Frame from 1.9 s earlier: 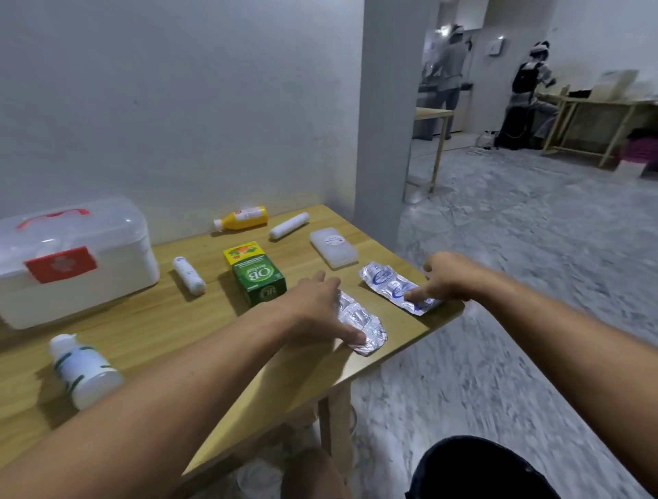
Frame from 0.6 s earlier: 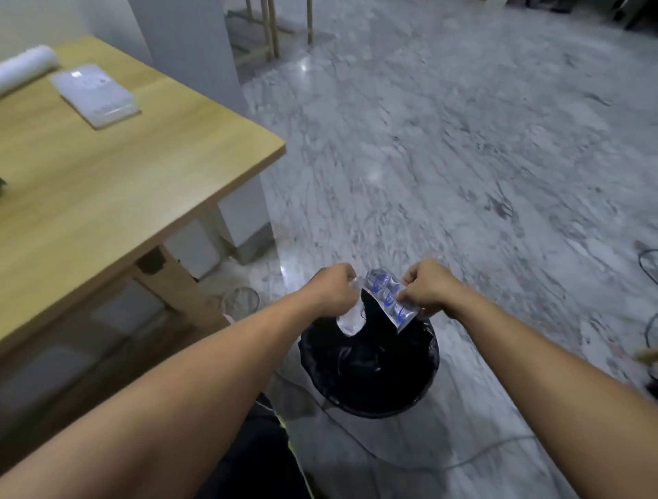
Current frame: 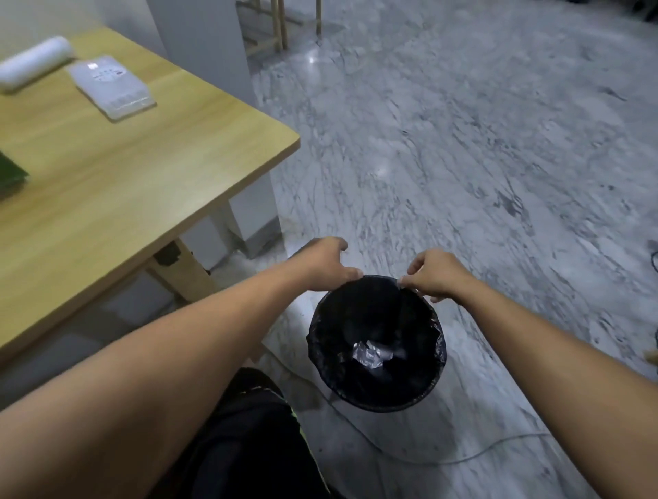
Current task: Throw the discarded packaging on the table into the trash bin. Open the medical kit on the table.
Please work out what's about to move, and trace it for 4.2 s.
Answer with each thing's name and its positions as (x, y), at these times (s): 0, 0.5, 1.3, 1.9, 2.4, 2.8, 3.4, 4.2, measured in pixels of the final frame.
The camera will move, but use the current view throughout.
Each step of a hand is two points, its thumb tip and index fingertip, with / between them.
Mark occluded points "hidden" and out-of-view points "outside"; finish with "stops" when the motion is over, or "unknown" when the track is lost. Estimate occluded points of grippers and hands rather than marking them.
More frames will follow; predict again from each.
left hand: (363, 269)/(343, 241) (357, 153)/(330, 144) outside outside outside outside outside unknown
right hand: (398, 281)/(409, 283) (365, 175)/(370, 147) outside outside outside outside outside outside

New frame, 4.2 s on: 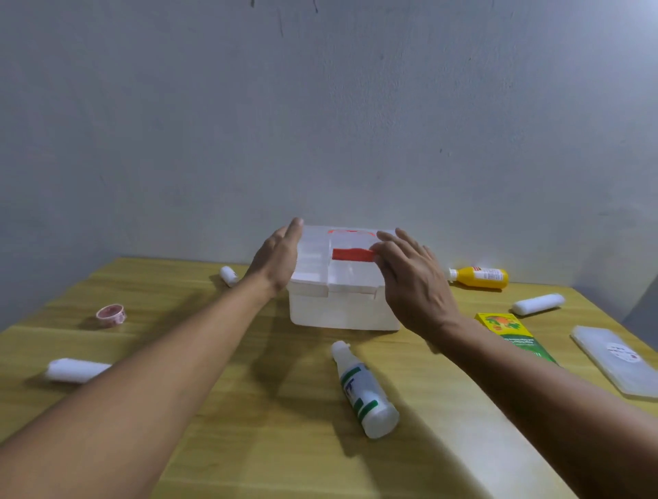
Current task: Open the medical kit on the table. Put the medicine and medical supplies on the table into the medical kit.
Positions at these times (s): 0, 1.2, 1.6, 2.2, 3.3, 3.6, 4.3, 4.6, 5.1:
green and yellow medicine box: (514, 337) (514, 337) (514, 337) (526, 360) (377, 277) (370, 281) (363, 284) stops
left hand: (301, 217)/(304, 225) (316, 273)/(305, 241) (338, 261)/(315, 239) (335, 271)/(316, 241) (333, 271)/(317, 240) (332, 272)/(317, 241) (334, 272)/(319, 242) (349, 254)/(337, 233) (350, 262)/(339, 246)
right hand: (379, 256)/(372, 253) (379, 214)/(386, 161) (435, 264)/(443, 254) (519, 376)/(506, 325) (373, 272)/(367, 264) (376, 292)/(375, 268) (382, 274)/(370, 267) (429, 249)/(412, 246) (432, 334)/(445, 326)

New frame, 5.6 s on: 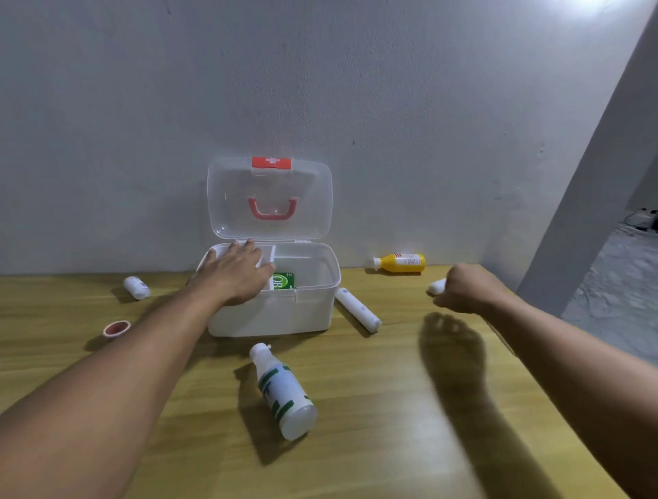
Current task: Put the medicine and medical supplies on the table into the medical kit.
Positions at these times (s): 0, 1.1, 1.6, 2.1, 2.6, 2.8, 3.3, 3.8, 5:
flat translucent packet with label: hidden (329, 242) (287, 266) (294, 267) (292, 270) (289, 271) (289, 275) (282, 273) (282, 276)
left hand: (270, 260)/(261, 245) (269, 261)/(261, 246) (271, 261)/(258, 245) (269, 260)/(269, 252) (271, 261)/(267, 251) (271, 261)/(265, 251) (232, 245)/(235, 229) (212, 257)/(210, 256) (211, 260)/(212, 241)
right hand: (440, 298)/(454, 299) (342, 259)/(343, 239) (304, 270)/(305, 252) (317, 273)/(320, 258) (312, 251)/(309, 250) (302, 257)/(309, 258) (303, 259)/(301, 257) (287, 266)/(287, 257) (382, 266)/(378, 265)

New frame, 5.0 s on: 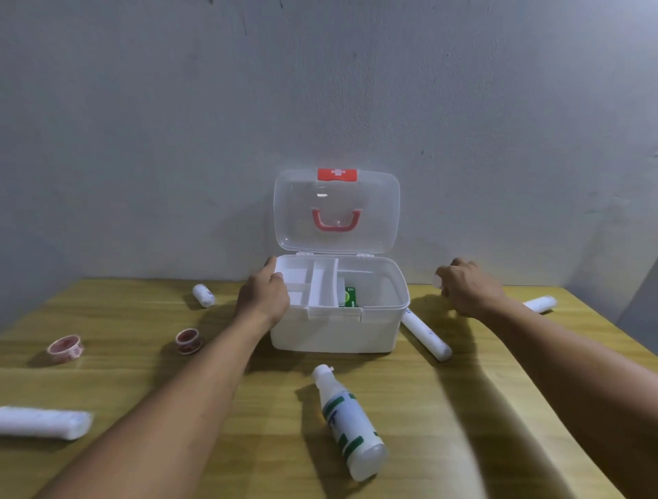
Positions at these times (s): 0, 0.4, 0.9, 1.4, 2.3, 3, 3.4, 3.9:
yellow bottle with white cap: hidden (426, 225) (354, 283) (350, 293) stops
white bottle with green-striped label: (350, 424) (350, 424) (350, 424) (350, 424) (413, 262) (384, 273) (379, 279) (380, 284)
left hand: (273, 272)/(273, 253) (275, 272)/(272, 252) (272, 273)/(271, 252) (274, 275)/(271, 251) (292, 265)/(257, 256) (303, 276)/(275, 258) (314, 277)/(283, 263) (311, 278)/(281, 267)
right hand: (448, 284)/(443, 282) (418, 206)/(424, 199) (344, 282)/(353, 269) (352, 284)/(363, 253) (396, 255)/(420, 220) (370, 283)/(376, 242) (367, 292)/(370, 250) (385, 284)/(373, 266)

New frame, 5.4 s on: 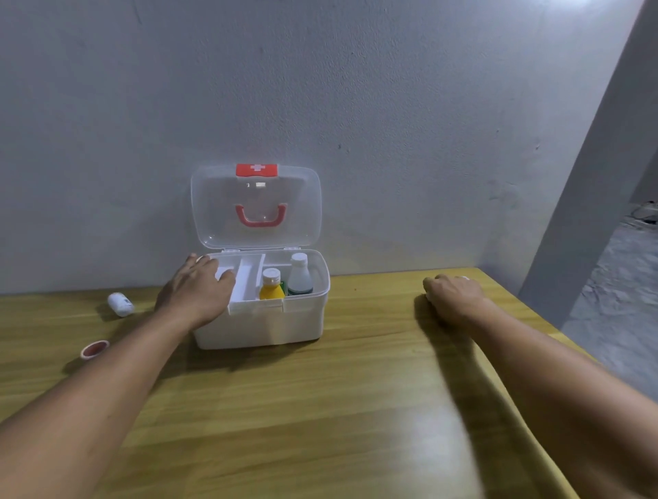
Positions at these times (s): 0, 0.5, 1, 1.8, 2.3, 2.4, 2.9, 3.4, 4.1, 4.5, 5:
long white wrapped gauze roll: hidden (356, 243) (313, 259) (313, 270) (308, 287) (308, 287) hidden hidden hidden hidden hidden
white wrapped gauze roll: (458, 283) (327, 238) (289, 252) (294, 274) (292, 282) (292, 282) hidden hidden hidden hidden hidden
large white gauze roll: outside outside outside outside outside outside outside outside (15, 403) (119, 329) (140, 310)
left hand: (228, 268)/(217, 263) (231, 267)/(216, 259) (230, 267)/(214, 258) (229, 267)/(214, 259) (230, 267)/(215, 258) (229, 267)/(215, 259) (202, 267)/(194, 271) (79, 355)/(70, 333) outside (104, 347)/(107, 339) (135, 313)/(137, 310)
right hand: (439, 291)/(434, 293) (326, 221)/(325, 207) (287, 240)/(286, 224) (293, 264)/(293, 253) (308, 249)/(303, 243) (300, 252)/(296, 246) (292, 270)/(292, 250) (284, 290)/(296, 253) (284, 293)/(297, 254) stops

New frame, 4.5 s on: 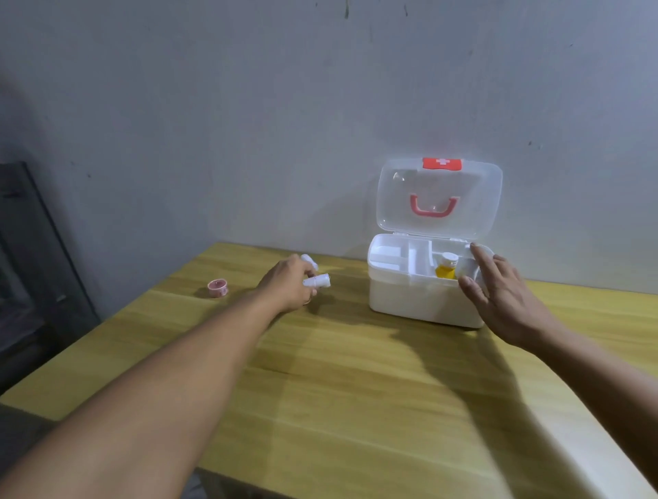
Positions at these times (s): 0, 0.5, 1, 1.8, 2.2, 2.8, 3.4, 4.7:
large white gauze roll: (311, 281) (319, 271) (353, 232) (411, 228) (415, 241) (422, 257) stops
pink and white medical tape roll: (218, 287) (218, 287) (218, 287) (218, 287) (218, 287) (218, 287) (222, 285) (387, 246)
left hand: (312, 290)/(314, 284) (322, 271)/(323, 269) (356, 241)/(357, 230) (411, 234)/(413, 231) (430, 234)/(415, 235) (332, 245)/(326, 249) (226, 297)/(229, 291) (397, 251)/(395, 237)
right hand: (464, 276)/(473, 244) (462, 279)/(471, 243) (462, 278)/(472, 243) (462, 278)/(474, 241) (461, 278)/(474, 241) (462, 276)/(473, 243) (459, 277)/(470, 245) (476, 294)/(494, 254)

